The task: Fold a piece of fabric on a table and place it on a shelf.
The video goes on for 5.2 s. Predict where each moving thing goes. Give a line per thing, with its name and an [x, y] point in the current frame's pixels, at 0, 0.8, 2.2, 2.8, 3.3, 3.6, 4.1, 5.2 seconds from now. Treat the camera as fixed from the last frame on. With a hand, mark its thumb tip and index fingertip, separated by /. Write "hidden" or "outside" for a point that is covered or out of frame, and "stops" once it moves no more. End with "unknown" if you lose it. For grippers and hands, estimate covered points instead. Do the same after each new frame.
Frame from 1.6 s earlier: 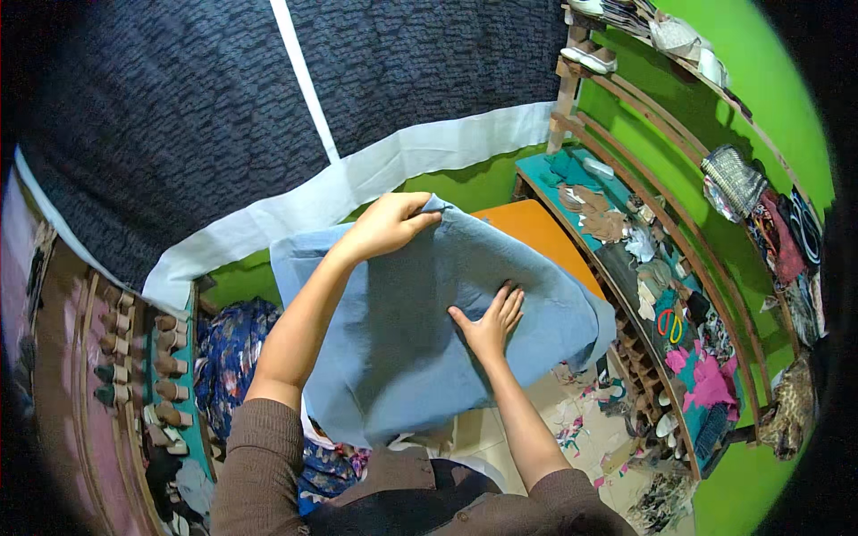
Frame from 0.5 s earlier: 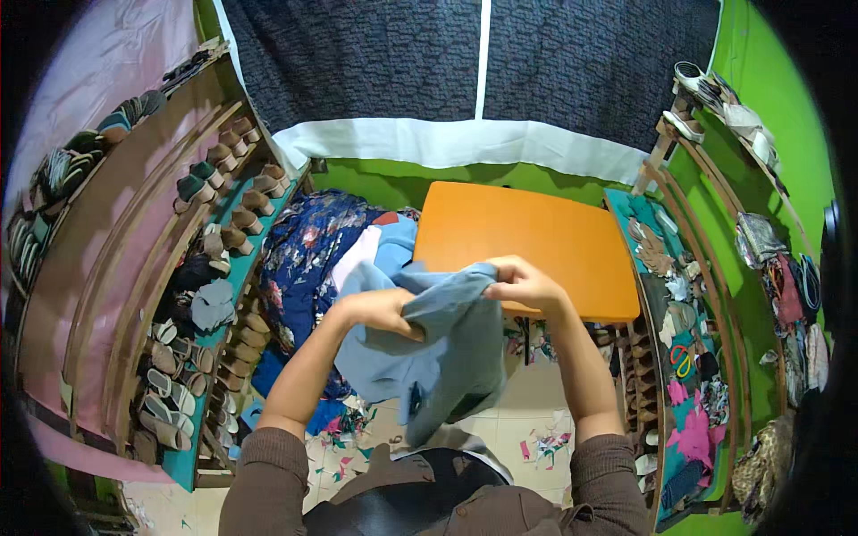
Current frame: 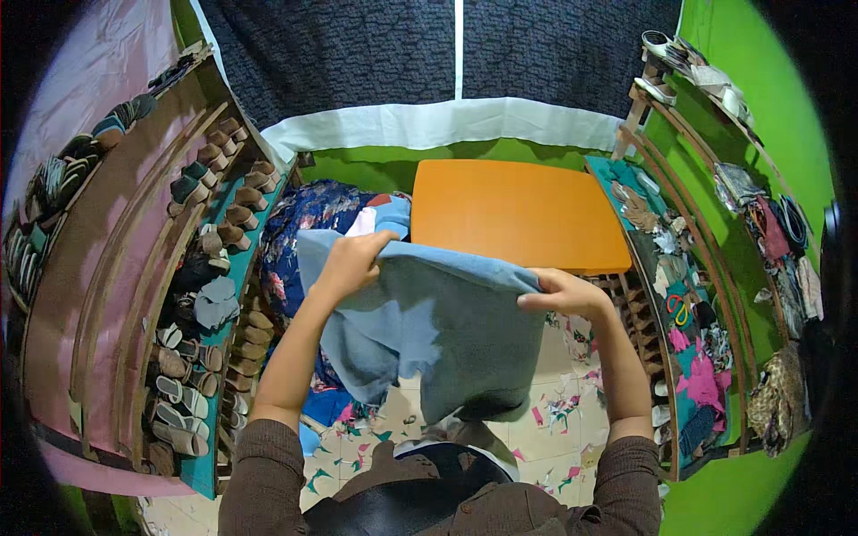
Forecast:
light blue and navy denim fabric: [426, 319] [460, 281] [501, 333] [527, 300] [510, 285] [487, 276] [464, 270] [463, 275]
left hand: [372, 262]/[393, 241] [362, 243]/[365, 228] [502, 238]/[516, 244] [432, 254]/[436, 240] [503, 208]/[512, 189] [501, 195]/[510, 185] [411, 161]/[420, 145] [437, 162]/[435, 152]
right hand: [519, 308]/[504, 282] [585, 237]/[580, 221] [525, 262]/[507, 230] [565, 244]/[544, 230] [578, 277]/[578, 247] [542, 283]/[552, 267] [507, 331]/[505, 307] [510, 327]/[520, 308]

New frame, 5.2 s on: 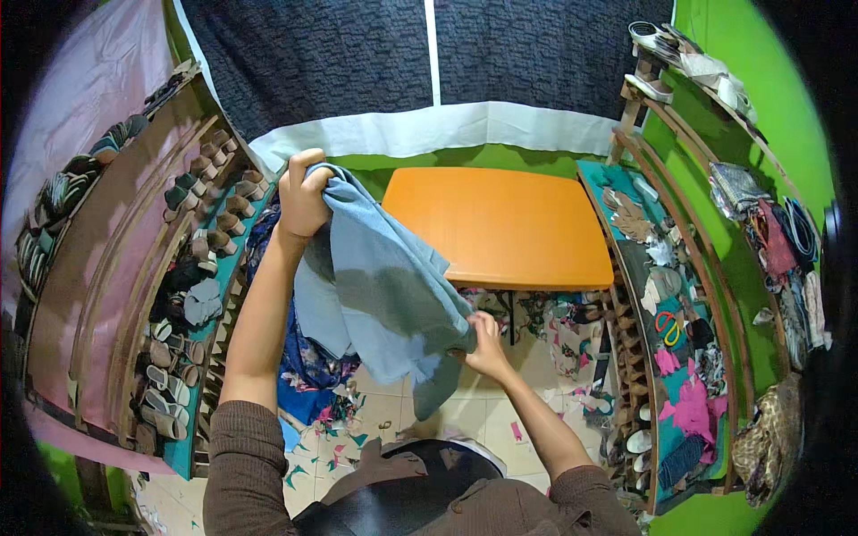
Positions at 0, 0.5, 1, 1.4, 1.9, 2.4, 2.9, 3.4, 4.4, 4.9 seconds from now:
light blue and navy denim fabric: [382, 288] [416, 275] [489, 230] [484, 198] [479, 215] [495, 224] [510, 217] [508, 221] [511, 222] [502, 231]
left hand: [337, 179]/[330, 170] [322, 182]/[328, 166] [373, 171]/[380, 153] [403, 133]/[409, 121] [432, 174]/[425, 160] [484, 230]/[478, 215] [572, 273]/[563, 253] [580, 270]/[580, 264] [575, 286]/[566, 264] [512, 301]/[501, 279]
right hand: [452, 341]/[465, 323] [545, 267]/[540, 253] [589, 171]/[584, 158] [560, 144]/[556, 135] [515, 179]/[521, 165] [546, 234]/[553, 222] [580, 166]/[582, 169] [573, 213]/[566, 204] [595, 210]/[591, 199] [548, 291]/[553, 273]

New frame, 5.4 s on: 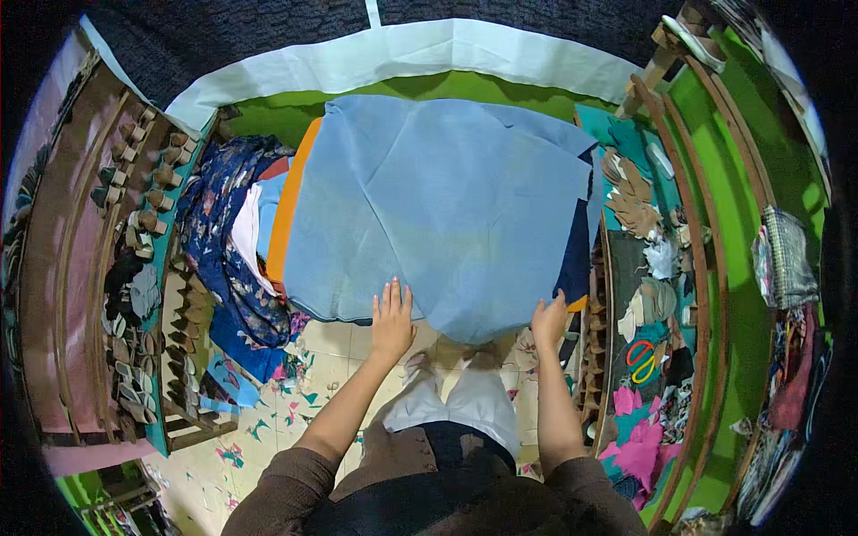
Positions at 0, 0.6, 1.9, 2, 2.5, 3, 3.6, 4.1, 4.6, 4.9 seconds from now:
light blue and navy denim fabric: [440, 214] [453, 219] [461, 197] [457, 188] [445, 186] [446, 196] [432, 197] [419, 195] [424, 201] [426, 201]
left hand: [412, 327]/[403, 288] [409, 314]/[414, 287] [423, 125]/[419, 111] [417, 118]/[411, 106] [427, 112]/[420, 104] [444, 221]/[439, 195] [352, 219]/[352, 196] [332, 157]/[343, 140] [322, 157]/[347, 151] [334, 144]/[352, 142]
right hand: [540, 300]/[558, 290] [597, 251]/[601, 237] [550, 158]/[550, 154] [559, 145]/[560, 144] [561, 138]/[565, 134] [475, 212]/[484, 193] [400, 243]/[412, 219] [304, 253]/[325, 226] [318, 267]/[327, 235] [312, 254]/[333, 232]

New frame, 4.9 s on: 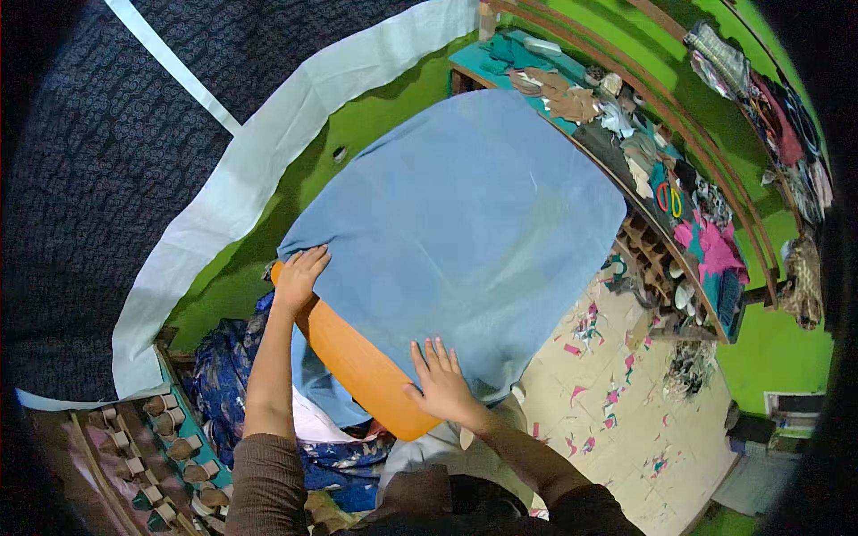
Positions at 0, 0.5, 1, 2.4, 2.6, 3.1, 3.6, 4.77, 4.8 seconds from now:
light blue and navy denim fabric: [456, 244] [436, 257] [418, 259] [492, 217] [493, 227] [495, 220] [508, 224] [517, 233] [518, 233]
left hand: [311, 274]/[327, 256] [274, 284]/[286, 266] [232, 265]/[239, 248] [516, 281]/[503, 264] [515, 293]/[501, 276] [514, 300]/[491, 285] [576, 335]/[540, 322] [610, 354]/[605, 349] [610, 354]/[606, 349]
right hand: [416, 382]/[413, 347] [406, 383]/[397, 361] [432, 362]/[411, 340] [560, 226]/[552, 210] [555, 271]/[537, 260] [608, 255]/[599, 257] [599, 281]/[586, 273] [617, 307]/[607, 312] [616, 307]/[606, 313]

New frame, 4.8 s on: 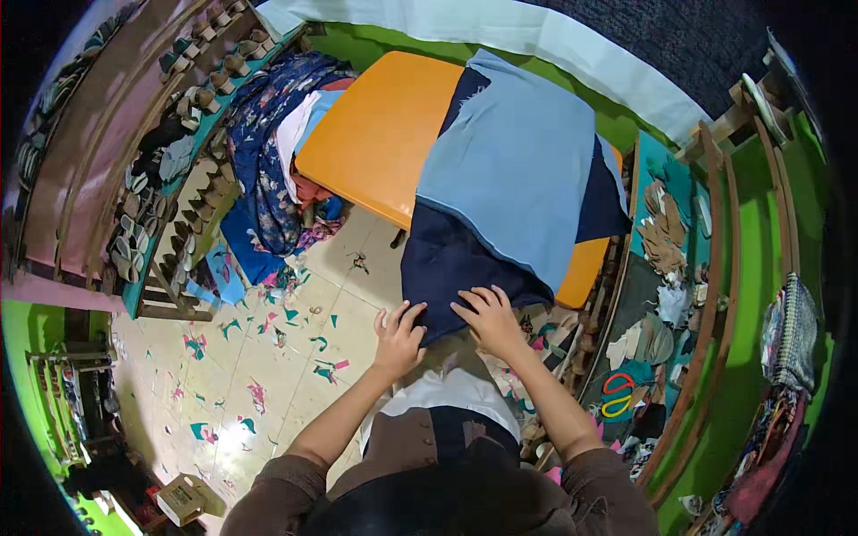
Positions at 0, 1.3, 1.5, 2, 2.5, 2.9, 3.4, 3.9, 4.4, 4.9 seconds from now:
light blue and navy denim fabric: [503, 198] [509, 196] [508, 188] [506, 193] [513, 189] [513, 189] [513, 189] [514, 178] [513, 175] [519, 160]
left hand: [421, 348]/[422, 333] [381, 263]/[385, 251] [393, 251]/[393, 242] [414, 241]/[404, 235] [423, 289]/[411, 276] [395, 267]/[408, 244] [404, 239]/[438, 232] [409, 240]/[442, 233] [408, 239]/[444, 228] [448, 134]/[450, 123]
right hand: [470, 323]/[458, 308] [421, 303]/[440, 278] [416, 277]/[429, 250] [420, 287]/[423, 268] [479, 308]/[499, 290] [544, 321]/[539, 298] [571, 287]/[564, 260] [549, 283]/[517, 272] [539, 267]/[527, 249] [583, 157]/[575, 156]

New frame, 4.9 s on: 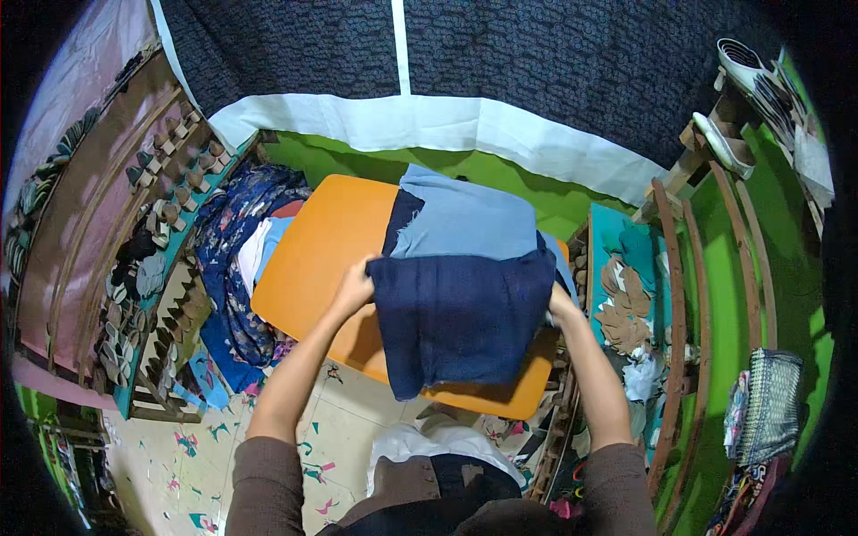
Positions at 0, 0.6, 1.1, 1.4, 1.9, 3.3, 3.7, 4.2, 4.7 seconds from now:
light blue and navy denim fabric: [466, 281] [467, 277] [463, 274] [464, 260] [467, 259] [473, 254] [471, 259] [456, 301] [443, 330]
left hand: [388, 277]/[390, 263] [381, 286]/[381, 261] [387, 263]/[412, 251] [398, 226]/[423, 211] [402, 228]/[425, 223] [394, 294]/[415, 278] [395, 290]/[411, 274] [369, 356]/[388, 336] [354, 363]/[364, 351]
right hand: [526, 277]/[521, 272] [521, 279]/[526, 274] [509, 302]/[486, 280] [525, 264]/[524, 260] [494, 249]/[501, 241] [499, 324]/[479, 300] [491, 321]/[467, 299] [489, 382]/[457, 357] [505, 386]/[501, 373]

